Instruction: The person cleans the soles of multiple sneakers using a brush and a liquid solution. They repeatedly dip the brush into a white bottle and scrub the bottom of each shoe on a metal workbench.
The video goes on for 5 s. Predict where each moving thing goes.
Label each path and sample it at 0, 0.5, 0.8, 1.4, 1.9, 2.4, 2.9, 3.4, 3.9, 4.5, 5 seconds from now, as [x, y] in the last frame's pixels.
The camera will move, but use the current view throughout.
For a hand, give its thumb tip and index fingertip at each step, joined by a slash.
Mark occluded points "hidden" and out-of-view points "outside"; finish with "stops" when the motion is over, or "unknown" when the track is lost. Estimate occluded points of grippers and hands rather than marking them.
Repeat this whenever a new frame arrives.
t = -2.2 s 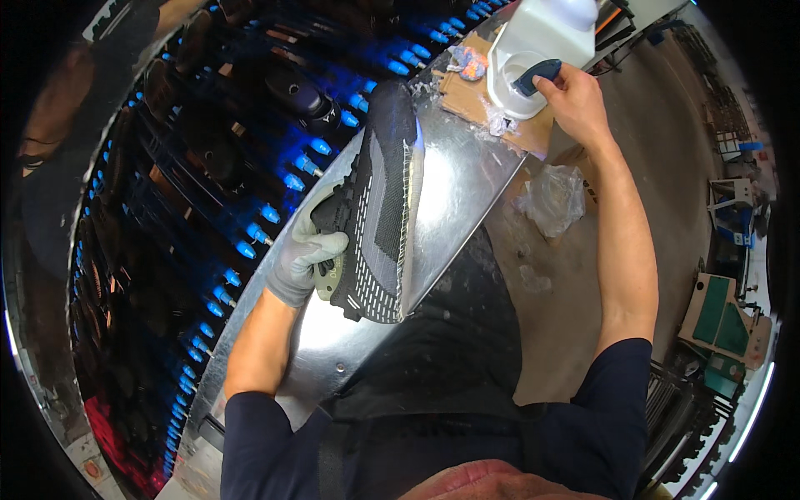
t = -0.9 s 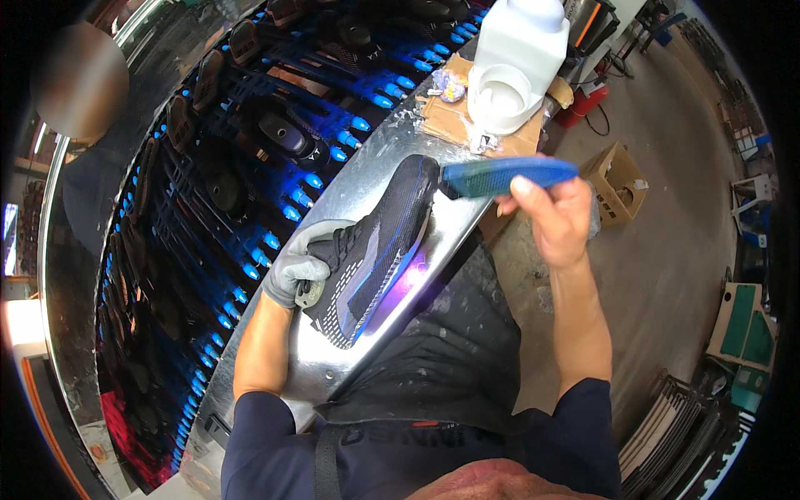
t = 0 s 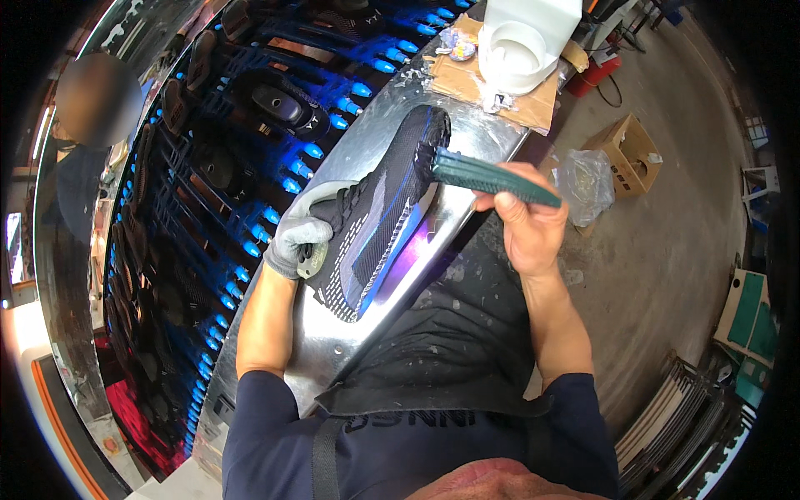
blue-green handled brush: [490, 177] [516, 162] [506, 198] [457, 269] [424, 304] [514, 139] [550, 40] [587, 59] [523, 144] [529, 149] [568, 168]
black and grey knit sneaker: [379, 215] [383, 213] [383, 211] [383, 209] [387, 204] [386, 190] [387, 182] [394, 169] [387, 147] [376, 138] [377, 107]
left hand: [323, 235]/[361, 189] [327, 233]/[365, 185] [328, 230]/[366, 182] [334, 221]/[367, 174] [342, 212]/[372, 167] [340, 192]/[370, 156] [333, 197]/[365, 157] [337, 165]/[366, 134] [332, 135]/[374, 109] [314, 130]/[360, 92] [296, 94]/[326, 81]
right hand: [496, 201]/[493, 179] [522, 177]/[518, 165] [506, 214]/[512, 195] [468, 273]/[472, 249] [449, 313]/[439, 288] [528, 151]/[525, 137] [550, 37]/[565, 43] [595, 64]/[583, 65] [544, 159]/[527, 138] [544, 173]/[532, 144] [569, 205]/[562, 159]

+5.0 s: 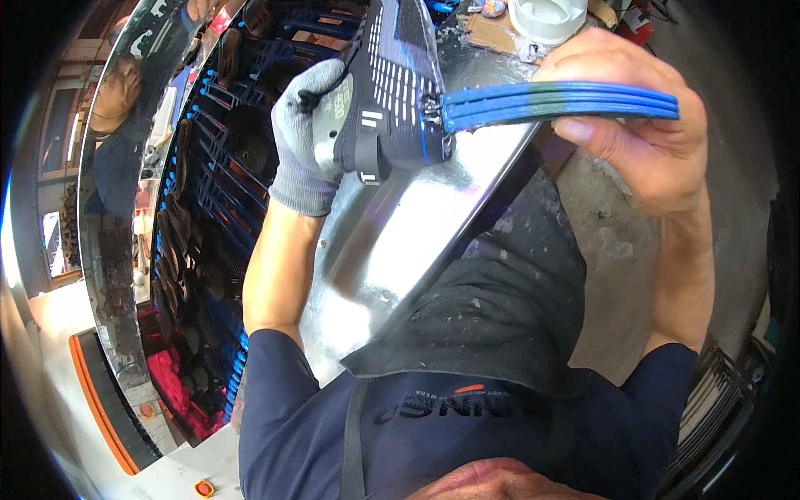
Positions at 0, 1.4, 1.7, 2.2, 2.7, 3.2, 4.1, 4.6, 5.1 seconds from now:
blue-green handled brush: [552, 102] [541, 130] [588, 81] [549, 129] [558, 135] [521, 64] [557, 87] [492, 90] [501, 99]
black and grey knit sneaker: [390, 81] [378, 76] [380, 68] [403, 51] [412, 49] [405, 107] [396, 167] [242, 226] hidden
left hand: [316, 77]/[341, 63] [384, 65]/[378, 29] [369, 85]/[363, 54] [330, 44]/[367, 30] [333, 40]/[371, 24] [341, 105]/[387, 74] [331, 166]/[366, 136] [206, 242]/[212, 230] [215, 220]/[212, 214]
right hand: [561, 139]/[543, 95] [580, 137]/[555, 112] [614, 108]/[596, 68] [570, 135]/[556, 113] [576, 147]/[564, 112] [537, 94]/[536, 70] [576, 97]/[558, 93] [505, 86]/[495, 89] [520, 100]/[511, 103]

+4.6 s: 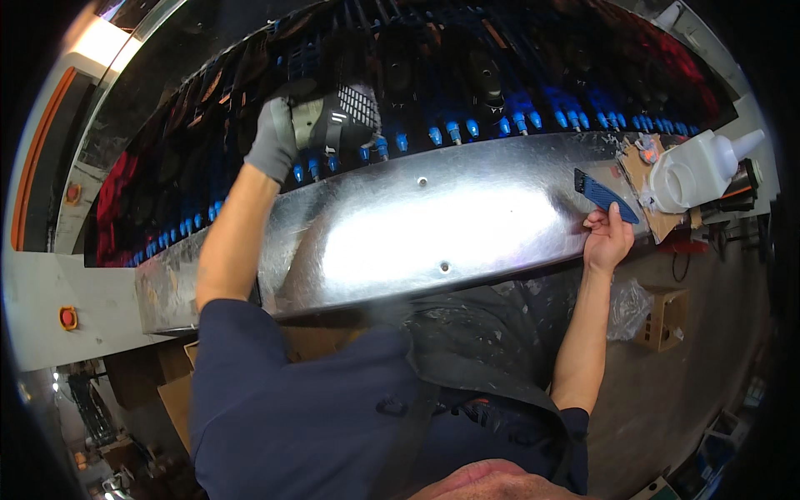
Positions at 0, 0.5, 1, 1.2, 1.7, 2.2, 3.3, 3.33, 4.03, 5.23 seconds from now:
blue-green handled brush: [605, 197] [604, 207] [601, 204] [601, 206] [603, 206] [662, 238] [677, 187] [678, 189] [661, 215] [635, 213]
black and grey knit sneaker: [398, 69] [398, 69] [439, 86] [453, 93] [485, 110] [581, 164] [547, 192] [547, 193] [536, 190] [521, 186]
left hand: [297, 87]/[313, 83] [301, 82]/[302, 75] [316, 68]/[308, 48] [426, 60]/[407, 45] [455, 112]/[469, 78] [570, 253]/[609, 192] [528, 237]/[536, 163] [526, 237]/[535, 164] [498, 195]/[520, 162] [500, 173]/[489, 151]
right hand: [615, 203]/[607, 199] [615, 219]/[607, 215] [612, 213]/[604, 209] [611, 214]/[603, 213] [616, 218]/[609, 214] [668, 250]/[663, 242] [679, 187]/[683, 196] [679, 187]/[683, 197] [672, 225]/[666, 222] [638, 219]/[635, 215]

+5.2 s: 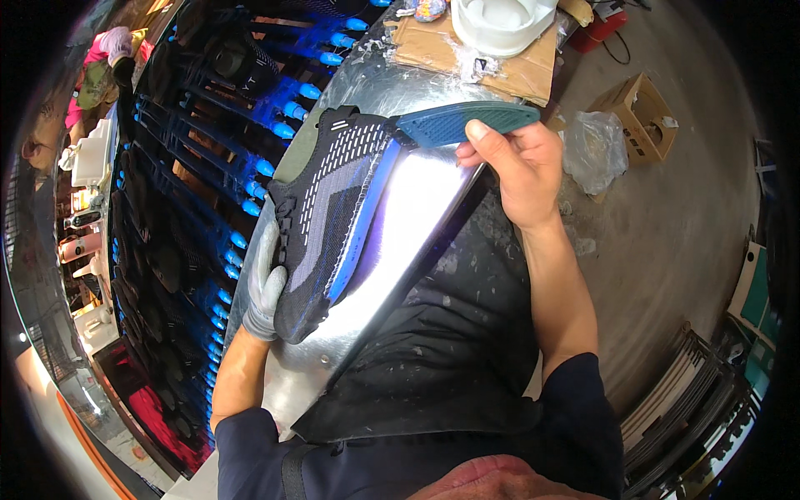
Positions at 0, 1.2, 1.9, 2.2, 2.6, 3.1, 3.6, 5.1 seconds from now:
blue-green handled brush: [465, 122] [404, 255] [395, 305] [365, 362] [445, 242] [492, 255] [466, 363] [579, 286]
black and grey knit sneaker: [331, 215] [331, 214] [334, 209] [329, 226] [344, 241] [349, 241] [355, 242] [460, 74]
left hand: [280, 262]/[279, 216] [333, 272]/[286, 231] [336, 270]/[300, 228] [338, 273]/[291, 243] [375, 268]/[316, 219] [364, 279]/[346, 226] [367, 280]/[361, 207] [415, 165]/[475, 47]
right hand: [475, 129]/[469, 122] [415, 269]/[406, 254] [403, 316]/[398, 297] [379, 363]/[372, 352] [449, 268]/[451, 234] [507, 270]/[496, 255] [473, 372]/[477, 360] [607, 284]/[633, 282]

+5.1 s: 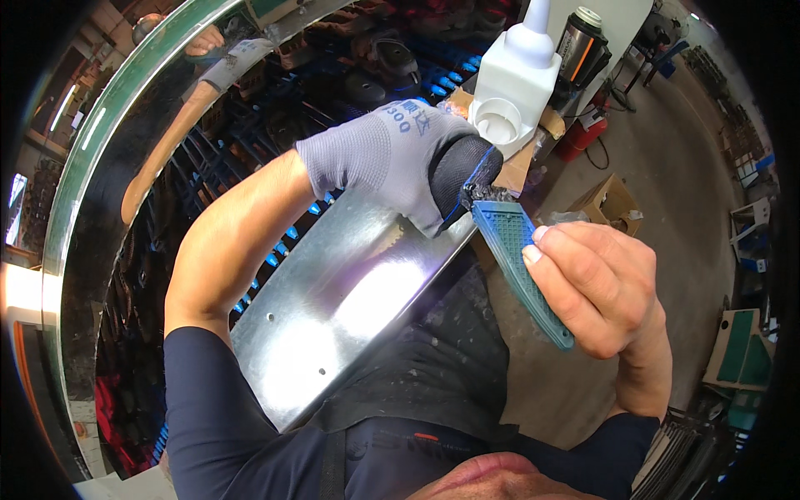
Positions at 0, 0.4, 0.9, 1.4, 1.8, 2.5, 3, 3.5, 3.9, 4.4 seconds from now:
blue-green handled brush: [518, 265] [526, 234] [550, 145] [509, 121] [532, 119] [483, 199] [488, 190] [460, 262] stops
black and grey knit sneaker: [462, 172] [460, 153] [365, 175] [351, 219] [369, 235] [375, 246] [374, 249] [378, 246] [379, 242] [385, 243]
left hand: [429, 223]/[472, 157] [430, 208]/[473, 138] [370, 223]/[364, 162] [324, 239]/[347, 211] [335, 233]/[357, 217] [331, 261]/[359, 228] [333, 265]/[361, 229] [336, 257]/[363, 223] [340, 248]/[364, 214] [349, 245]/[375, 217]
right hand: [536, 271]/[540, 251] [554, 247]/[546, 222] [550, 145]/[550, 145] [511, 124]/[519, 122] [537, 114]/[537, 123] [494, 207]/[483, 194] [494, 201]/[492, 188] [460, 270]/[465, 247] [462, 272]/[466, 250] [461, 272]/[469, 255]

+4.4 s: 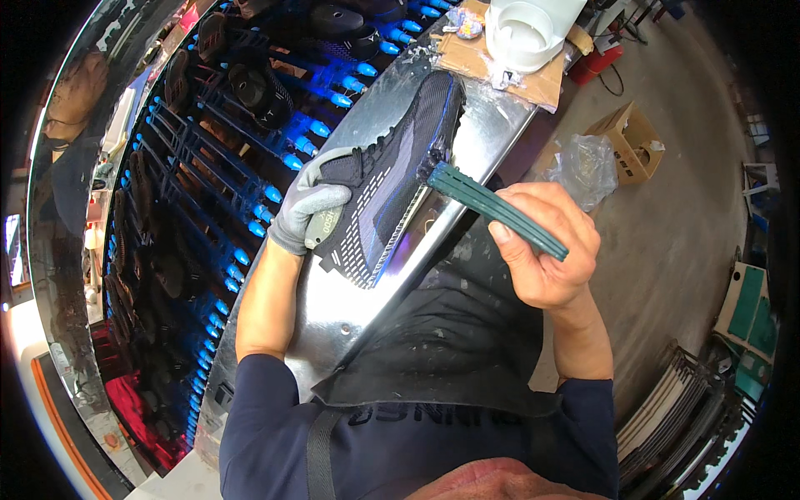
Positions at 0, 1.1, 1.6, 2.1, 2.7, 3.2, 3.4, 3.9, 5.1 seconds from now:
blue-green handled brush: [494, 209] [485, 196] [496, 210] [534, 216] [553, 197] [583, 186] [577, 181] [550, 178] [598, 166]
black and grey knit sneaker: [390, 185] [389, 173] [394, 156] [404, 146] [395, 125] [406, 87] [408, 73] [408, 62] [421, 88]
left hand: [345, 195]/[373, 154] [355, 167]/[383, 132] [351, 135]/[397, 112] [349, 121]/[380, 93] [342, 111]/[361, 79] [357, 48]/[396, 32] [348, 21]/[420, 23] [339, 16]/[405, 22] [333, 20]/[380, 25]
right hand: [493, 220]/[503, 197] [492, 210]/[492, 185] [500, 228]/[498, 206] [547, 225]/[546, 202] [564, 223]/[564, 187] [597, 202]/[602, 157] [593, 198]/[602, 163] [570, 181]/[568, 171] [610, 191]/[612, 147]

